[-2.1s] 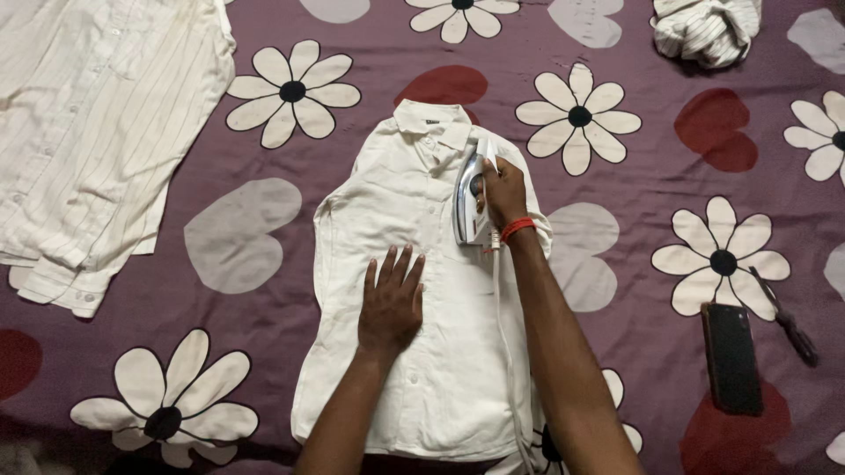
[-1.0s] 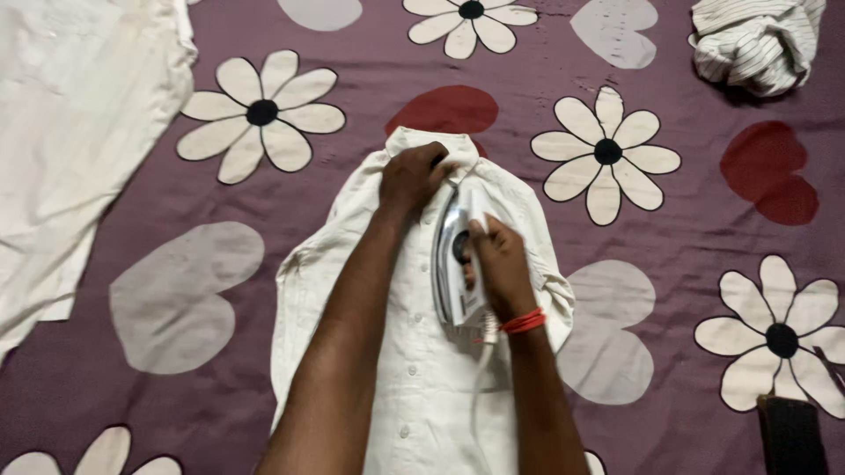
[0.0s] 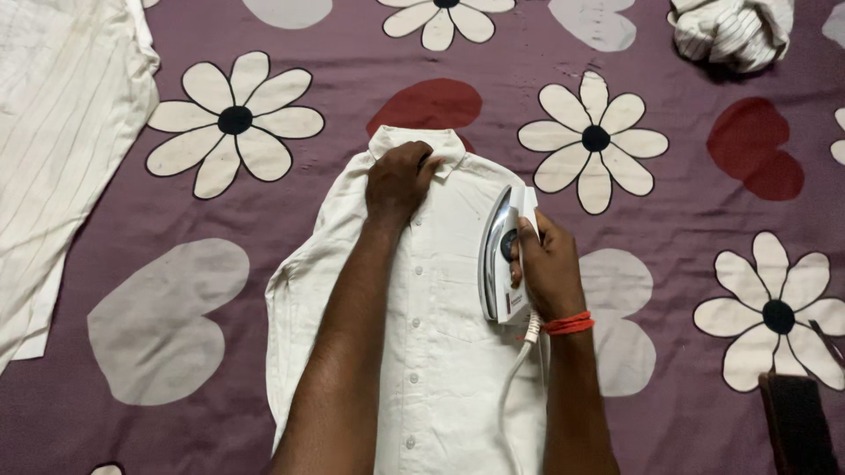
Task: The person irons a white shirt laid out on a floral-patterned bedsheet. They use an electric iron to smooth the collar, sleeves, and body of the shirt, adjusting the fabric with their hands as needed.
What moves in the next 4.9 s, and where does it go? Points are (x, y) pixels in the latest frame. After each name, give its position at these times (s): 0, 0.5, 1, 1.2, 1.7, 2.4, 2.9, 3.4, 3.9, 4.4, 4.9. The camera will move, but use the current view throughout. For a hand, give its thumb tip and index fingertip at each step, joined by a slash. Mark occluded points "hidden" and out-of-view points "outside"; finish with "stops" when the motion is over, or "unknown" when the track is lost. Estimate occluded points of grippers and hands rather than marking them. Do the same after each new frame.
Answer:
white and chrome electric iron: (507, 253) (480, 228) (441, 294) (447, 280) (494, 296) (520, 268) (377, 303) (389, 236) (363, 264) (350, 299) (391, 257)
plain white collared shirt: (420, 323) (420, 323) (420, 323) (420, 323) (420, 323) (429, 359) (439, 366) stops
left hand: (441, 159)/(428, 158) (442, 163)/(429, 163) (434, 167)/(420, 165) (439, 169)/(424, 169) (437, 166)/(422, 167) (391, 190)/(386, 179) (351, 205)/(338, 207) (346, 203)/(339, 206) (349, 202)/(342, 205) stops
right hand: (522, 217)/(508, 228) (490, 191)/(480, 205) (451, 265)/(438, 260) (455, 254)/(446, 253) (503, 265)/(493, 267) (533, 222)/(521, 230) (383, 265)/(374, 274) (401, 191)/(391, 207) (370, 223)/(361, 236) (354, 263)/(347, 274) (403, 213)/(395, 229)

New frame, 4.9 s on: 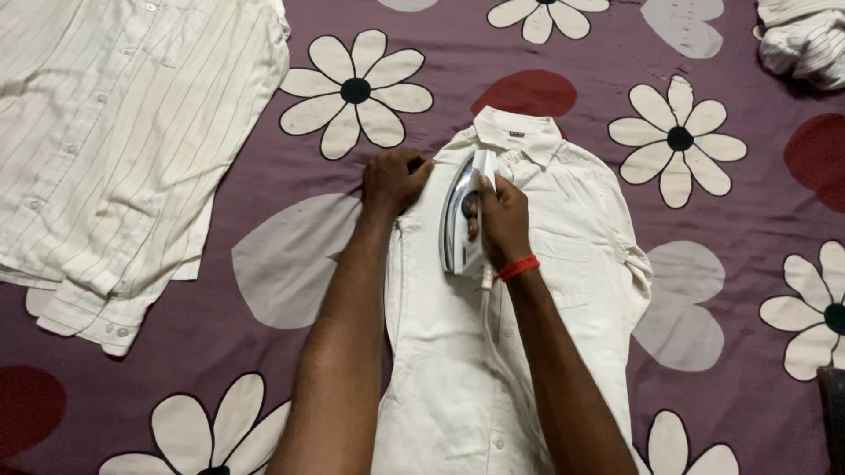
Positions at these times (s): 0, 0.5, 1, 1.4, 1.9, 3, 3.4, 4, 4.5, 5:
white and chrome electric iron: (467, 215) (461, 203) (434, 249) (429, 288) (468, 303) (433, 360) (417, 457) (455, 425) outside (570, 470)
left hand: (433, 164)/(423, 168) (401, 282)/(390, 241) (404, 299)/(401, 260) (397, 298)/(401, 260) (401, 292)/(399, 256) (400, 292)/(399, 258) (402, 291)/(404, 257) (402, 290)/(403, 256) (404, 291)/(401, 255) (449, 411)/(420, 367)
right hand: (483, 176)/(473, 191) (474, 161)/(469, 184) (442, 212)/(436, 230) (436, 251)/(429, 269) (479, 269)/(470, 285) (440, 320)/(431, 331) (423, 443)/(411, 427) (472, 402)/(458, 395) outside/(415, 469) (588, 432)/(570, 438)

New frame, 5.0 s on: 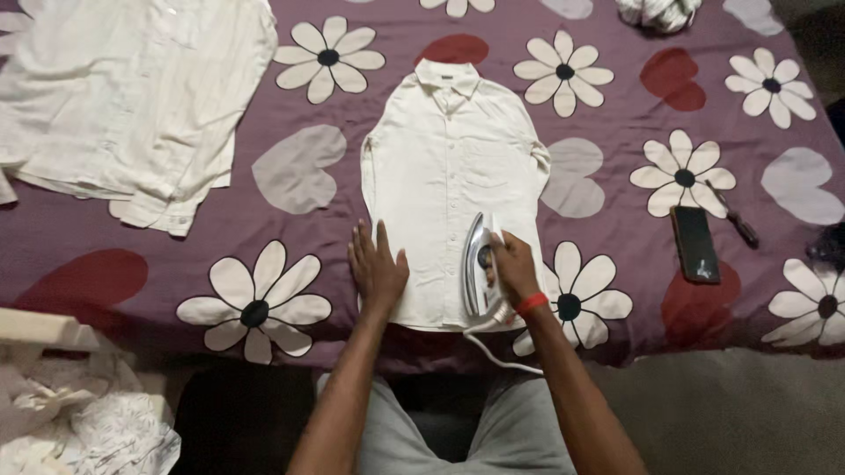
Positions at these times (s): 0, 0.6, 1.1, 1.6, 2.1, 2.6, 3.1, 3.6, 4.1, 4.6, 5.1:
white and chrome electric iron: (482, 265) (515, 317) (536, 339) (636, 163) (604, 166) (601, 170) (603, 175) (598, 176) (605, 173) stops
plain white collared shirt: (456, 195) (456, 195) (459, 179) (454, 187) (449, 185) stops
left hand: (403, 252)/(378, 220) (371, 247)/(369, 242) (381, 258)/(378, 246) (315, 230)/(305, 226) (352, 278)/(344, 257) (341, 248)/(324, 242) (239, 148)/(228, 155) (268, 41)/(252, 29) (389, 254)/(395, 240) (391, 291)/(393, 255) (370, 108)/(357, 99)
right hand: (489, 234)/(482, 247) (524, 296)/(516, 297) (559, 318)/(547, 323) (636, 173)/(638, 161) (586, 188)/(595, 178) (585, 190)/(591, 179) (585, 193)/(594, 183) (581, 194)/(589, 186) (586, 188)/(595, 179) stops

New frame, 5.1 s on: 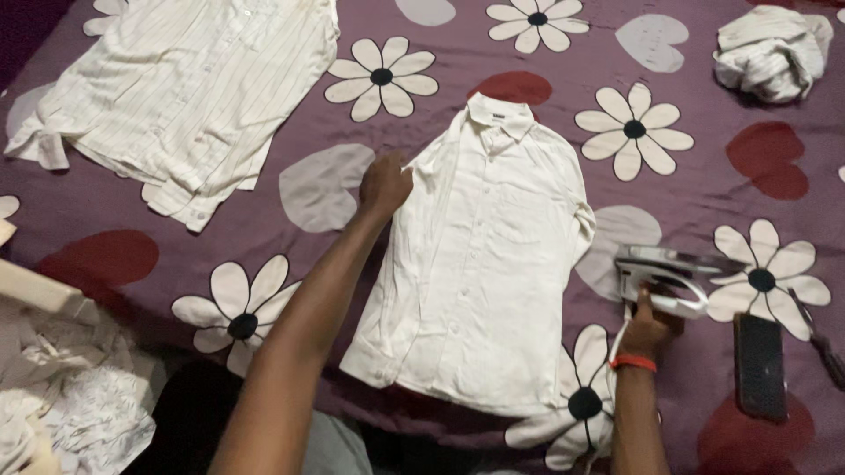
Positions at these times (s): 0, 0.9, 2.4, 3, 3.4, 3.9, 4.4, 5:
white and chrome electric iron: (667, 277) (667, 299) (683, 282) (574, 274) (429, 321) (405, 318) (396, 295) (405, 239)
plain white collared shirt: (481, 251) (474, 264) (483, 254) (453, 261) stops
left hand: (412, 168)/(401, 158) (458, 133)/(447, 127) (435, 259)/(425, 223) (370, 340)/(355, 319) (371, 342)/(354, 329) (364, 329)/(363, 319) (392, 225)/(394, 202) (384, 228)/(388, 199)
right hand: (641, 289)/(651, 282) (640, 309)/(653, 298) (653, 292)/(664, 285) (602, 273)/(597, 283) (453, 313)/(442, 300) (413, 302)/(406, 290) (403, 277)/(398, 272) (409, 221)/(406, 220)

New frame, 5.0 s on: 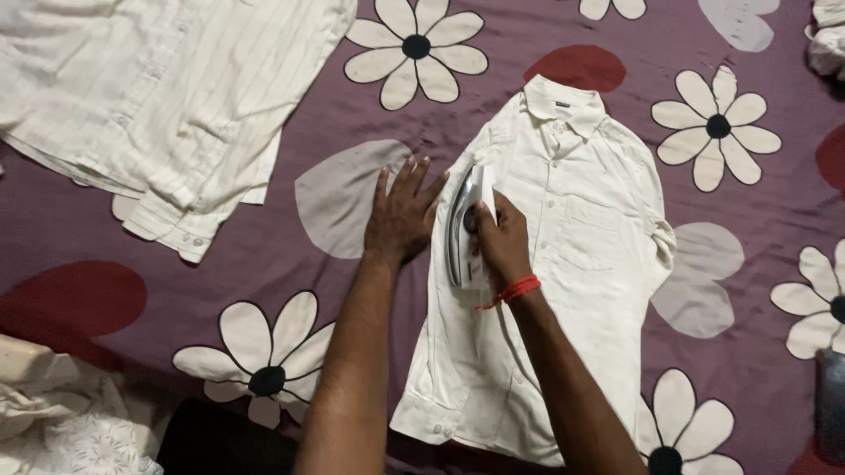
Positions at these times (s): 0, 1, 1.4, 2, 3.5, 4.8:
white and chrome electric iron: (469, 227) (475, 214) (487, 203) (502, 163) (479, 215) (525, 415)
left hand: (438, 207)/(444, 171) (441, 209)/(444, 174) (440, 211)/(444, 175) (438, 212)/(444, 176) (432, 206)/(438, 175) (447, 267)/(433, 225)
right hand: (477, 207)/(469, 202) (486, 189)/(475, 190) (504, 173)/(493, 175) (517, 133)/(508, 146) (492, 186)/(482, 195) (554, 418)/(533, 386)

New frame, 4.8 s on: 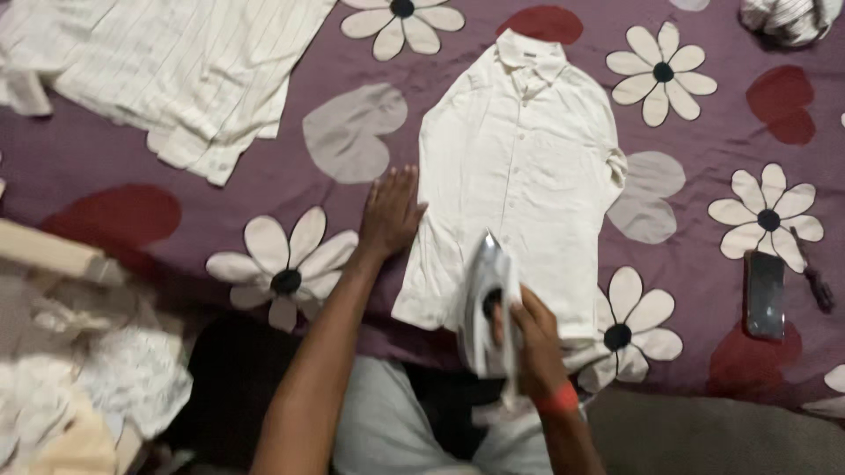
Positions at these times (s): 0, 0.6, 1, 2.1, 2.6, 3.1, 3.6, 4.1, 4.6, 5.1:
white and chrome electric iron: (490, 306) (427, 275) (419, 220) (478, 436) (737, 300) (734, 205) (719, 211) (754, 226) stops
left hand: (425, 204)/(411, 166) (398, 329)/(397, 300) (376, 334)/(387, 302) (395, 292)/(404, 258) (461, 257)/(452, 221) (467, 253)/(457, 215) (460, 250)/(451, 213) (568, 323)/(573, 280) (558, 301)/(552, 292) (523, 266)/(526, 271)
right hand: (513, 304)/(497, 284) (441, 235)/(429, 236) (432, 181)/(424, 194) (472, 374)/(458, 359) (698, 287)/(724, 260) (670, 228)/(689, 220) (649, 227)/(687, 222) (666, 265)/(682, 263) (594, 257)/(596, 251) (570, 253)/(579, 250)

